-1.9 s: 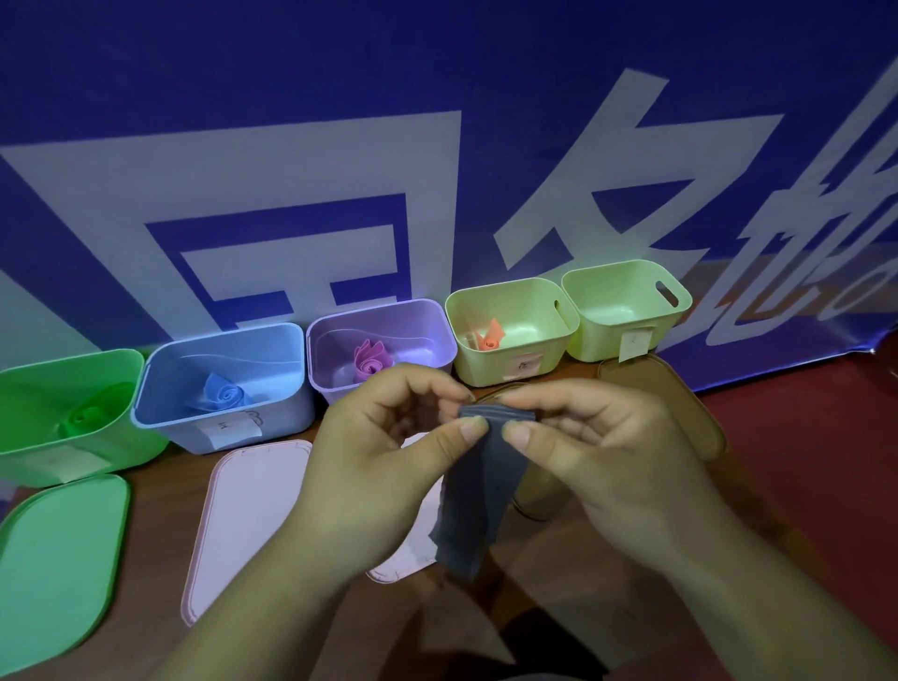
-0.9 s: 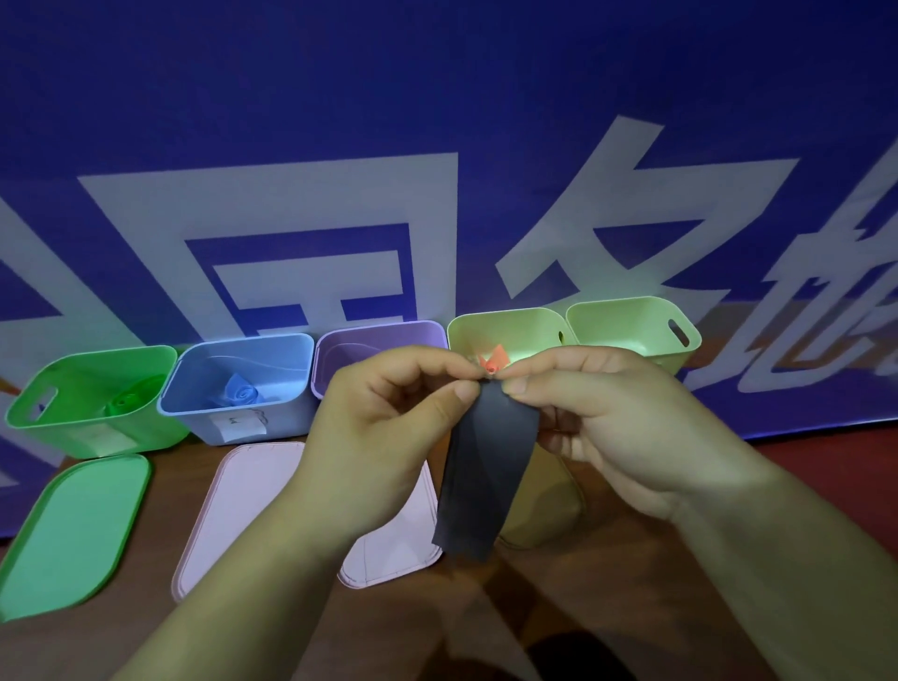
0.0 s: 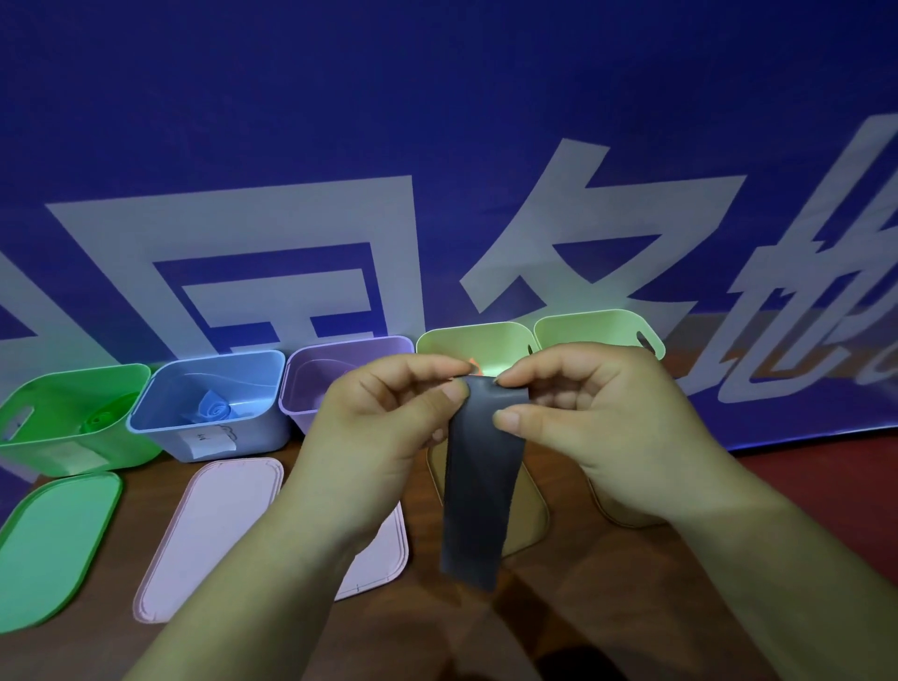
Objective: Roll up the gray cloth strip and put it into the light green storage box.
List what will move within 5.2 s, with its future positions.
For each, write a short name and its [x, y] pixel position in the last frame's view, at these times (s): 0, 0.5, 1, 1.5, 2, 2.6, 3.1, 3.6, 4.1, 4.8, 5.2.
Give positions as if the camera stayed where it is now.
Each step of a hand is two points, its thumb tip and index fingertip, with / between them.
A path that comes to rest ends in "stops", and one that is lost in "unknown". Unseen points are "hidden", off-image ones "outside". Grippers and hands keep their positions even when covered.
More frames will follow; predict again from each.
gray cloth strip: [480, 477] [483, 459] [490, 459] [486, 438] [490, 429] [489, 433] [488, 429] [490, 428] [495, 425] [496, 426] [489, 428]
left hand: [455, 389]/[475, 374] [472, 414]/[481, 368] [473, 396]/[477, 358] [455, 373]/[456, 342] [473, 378]/[472, 345] [481, 392]/[480, 350] [475, 379]/[476, 342] [475, 366]/[477, 338] [491, 394]/[491, 342] [490, 388]/[493, 336] [485, 378]/[481, 336]
right hand: [498, 418]/[497, 379] [510, 399]/[503, 370] [507, 384]/[497, 367] [496, 388]/[490, 345] [506, 370]/[495, 341] [506, 360]/[502, 346] [499, 377]/[498, 341] [505, 383]/[501, 336] [523, 361]/[506, 333] [523, 357]/[508, 346] [505, 389]/[508, 332]

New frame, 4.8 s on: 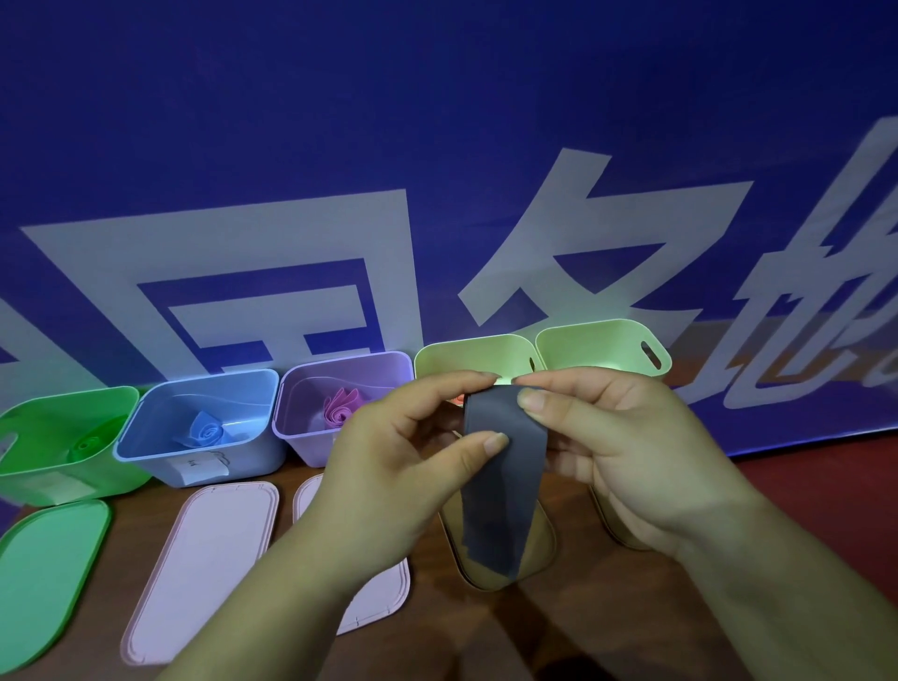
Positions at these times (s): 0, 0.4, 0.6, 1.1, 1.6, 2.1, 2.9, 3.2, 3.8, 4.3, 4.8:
gray cloth strip: [502, 477] [495, 482] [500, 476] [491, 472] [495, 468] [492, 466] [504, 470] [502, 468] [501, 462] [516, 464] [511, 459]
left hand: [495, 436]/[497, 377] [490, 427]/[484, 377] [478, 419]/[484, 372] [489, 431]/[487, 359] [496, 433]/[485, 369] [487, 407]/[473, 363] [496, 435]/[491, 366] [491, 426]/[483, 364] [488, 425]/[482, 360] [503, 438]/[497, 358] [495, 427]/[487, 353]
right hand: [530, 399]/[513, 385] [512, 436]/[513, 373] [511, 451]/[507, 382] [525, 417]/[511, 365] [512, 399]/[504, 364] [513, 443]/[507, 373] [517, 404]/[510, 372] [524, 430]/[510, 363] [518, 432]/[513, 361] [532, 407]/[520, 359] [527, 421]/[520, 354]

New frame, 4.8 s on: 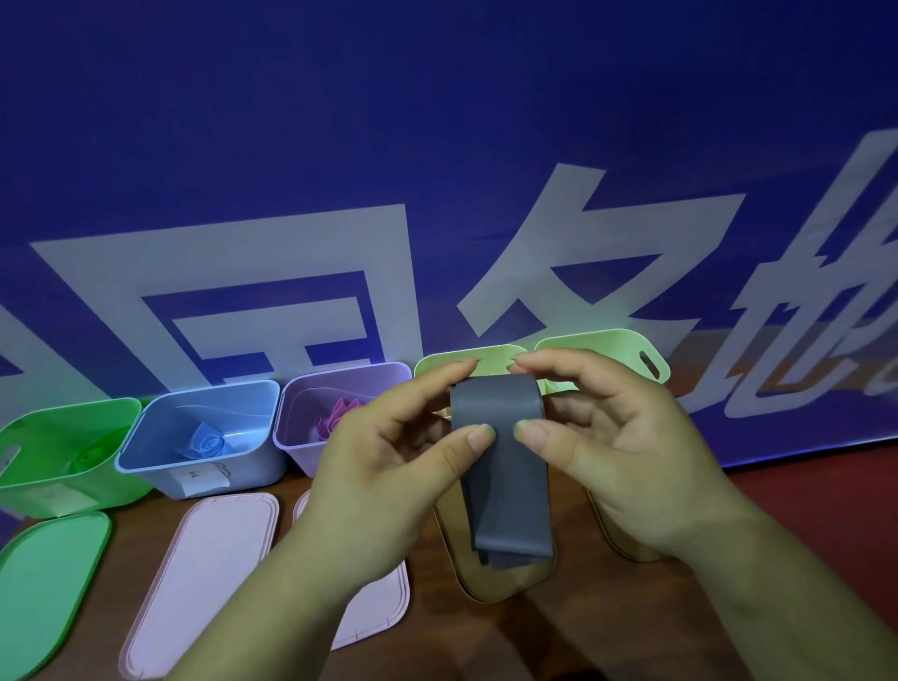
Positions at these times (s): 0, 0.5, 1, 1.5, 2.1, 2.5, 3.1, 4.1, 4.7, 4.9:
gray cloth strip: [504, 469] [508, 468] [519, 467] [517, 469] [509, 467] [515, 461] [511, 451] [509, 456] [519, 450] [518, 448]
left hand: [488, 438]/[480, 365] [485, 434]/[488, 359] [502, 456]/[501, 369] [503, 452]/[492, 377] [483, 438]/[488, 376] [502, 448]/[491, 364] [495, 440]/[487, 370] [486, 430]/[491, 369] [502, 459]/[497, 398] [495, 448]/[494, 385]
right hand: [519, 431]/[513, 366] [524, 439]/[518, 368] [540, 423]/[528, 373] [535, 431]/[522, 366] [535, 449]/[514, 371] [535, 432]/[522, 372] [536, 429]/[518, 371] [531, 439]/[520, 386] [555, 402]/[521, 372] [548, 408]/[530, 367]

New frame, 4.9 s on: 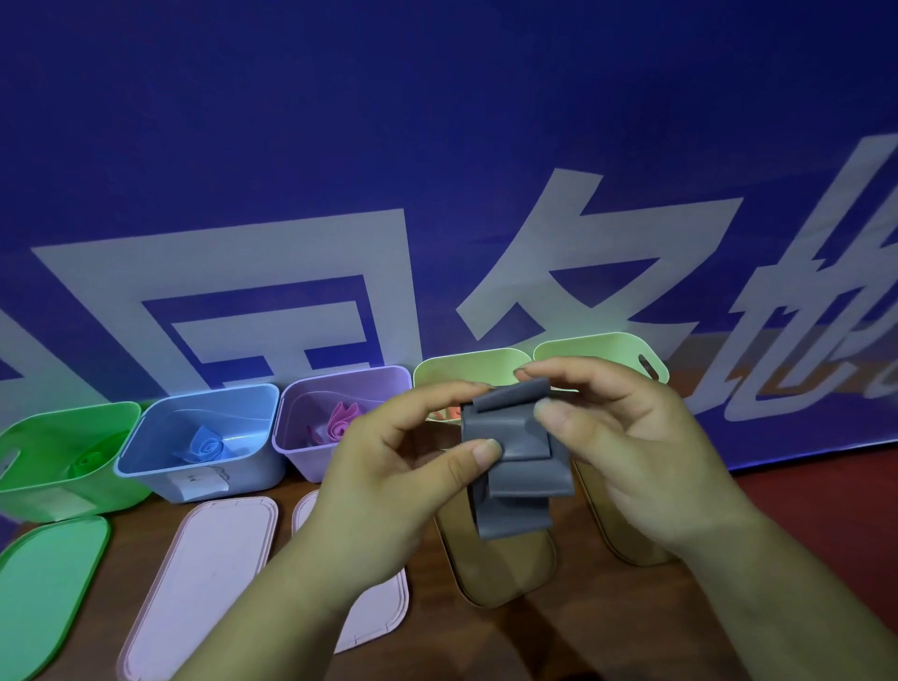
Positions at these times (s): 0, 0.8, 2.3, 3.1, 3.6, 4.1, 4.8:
gray cloth strip: [515, 452] [499, 437] [488, 436] [476, 463] [543, 435] [601, 366] [589, 400]
left hand: [492, 452]/[491, 389] [463, 416]/[483, 383] [466, 427]/[469, 396] [456, 464]/[460, 422] [536, 433]/[537, 407] [595, 366]/[602, 350] [592, 403]/[597, 393]
right hand: [545, 412]/[527, 371] [529, 466]/[512, 390] [499, 473]/[502, 391] [489, 499]/[492, 426] [574, 461]/[580, 421] [632, 393]/[635, 365] [628, 395]/[634, 371]

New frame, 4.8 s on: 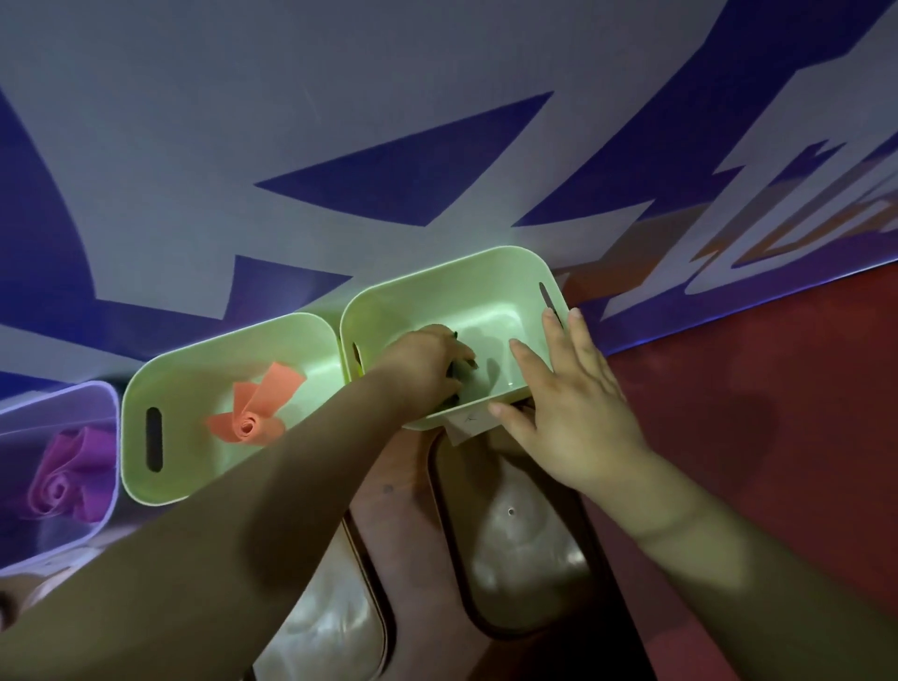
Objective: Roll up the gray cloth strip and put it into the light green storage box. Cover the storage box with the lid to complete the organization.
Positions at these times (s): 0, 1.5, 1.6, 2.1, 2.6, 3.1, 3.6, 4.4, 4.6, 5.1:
gray cloth strip: [455, 374] [430, 369] [430, 369] [430, 369] hidden hidden hidden hidden hidden hidden
brown plastic lid: [514, 522] [509, 601] [497, 624] outside [438, 474] [463, 339] [455, 333] stops
left hand: [456, 384]/[471, 356] outside/[447, 652] outside/[433, 672] outside [426, 597]/[318, 466] [458, 430]/[385, 324] [453, 417]/[376, 328] [449, 417]/[364, 329] [450, 415]/[368, 329] [442, 389]/[374, 330]
right hand: [495, 402]/[517, 337] outside/[566, 626] outside/[555, 657] outside [577, 426]/[602, 352] [528, 336]/[564, 281] [512, 332]/[543, 275] [501, 332]/[529, 267] [500, 337]/[528, 272] [505, 345]/[533, 279]

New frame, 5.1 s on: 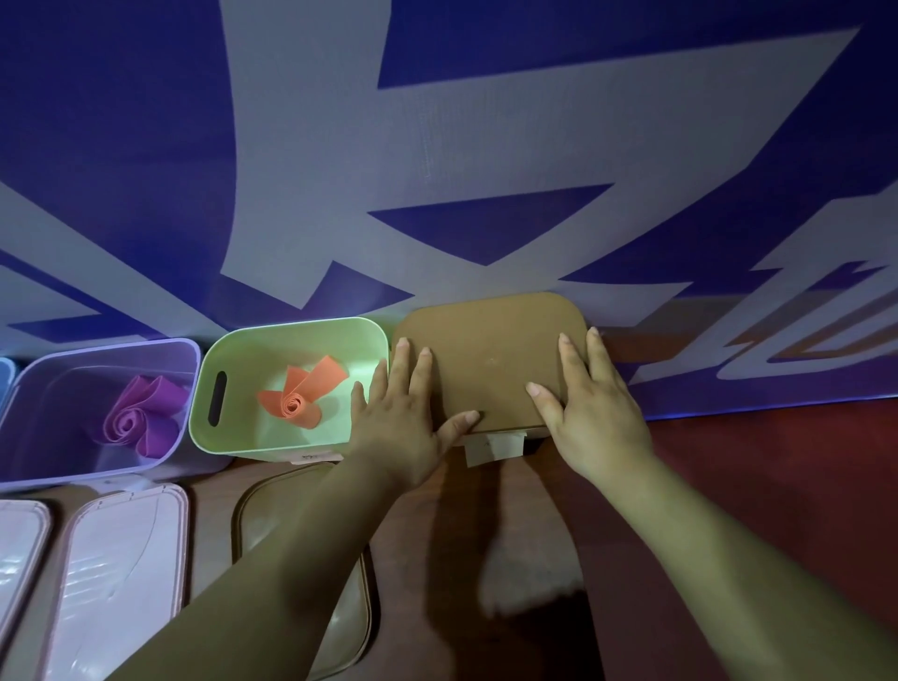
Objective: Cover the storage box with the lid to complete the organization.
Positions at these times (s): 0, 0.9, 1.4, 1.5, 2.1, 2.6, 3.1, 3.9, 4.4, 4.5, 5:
brown plastic lid: [488, 362] [495, 377] stops
brown plastic lid: [297, 562] [297, 562] [297, 562] [297, 562] [297, 562] [260, 597] [205, 578] [276, 397] [313, 376] stops
left hand: [472, 408]/[423, 346] [490, 428]/[459, 346] [472, 434]/[442, 355] [433, 463]/[404, 382] outside/[229, 648] outside outside/[37, 627] [198, 500]/[185, 415] [255, 453]/[240, 378] [258, 452]/[240, 378] [262, 449]/[241, 376]
right hand: [534, 382]/[570, 331] [521, 383]/[559, 322] [519, 388]/[555, 324] [496, 417]/[526, 345] outside/[326, 616] outside outside/[187, 626] [321, 424]/[329, 378] [324, 444]/[360, 377] [329, 443]/[362, 376] [325, 444]/[355, 371]

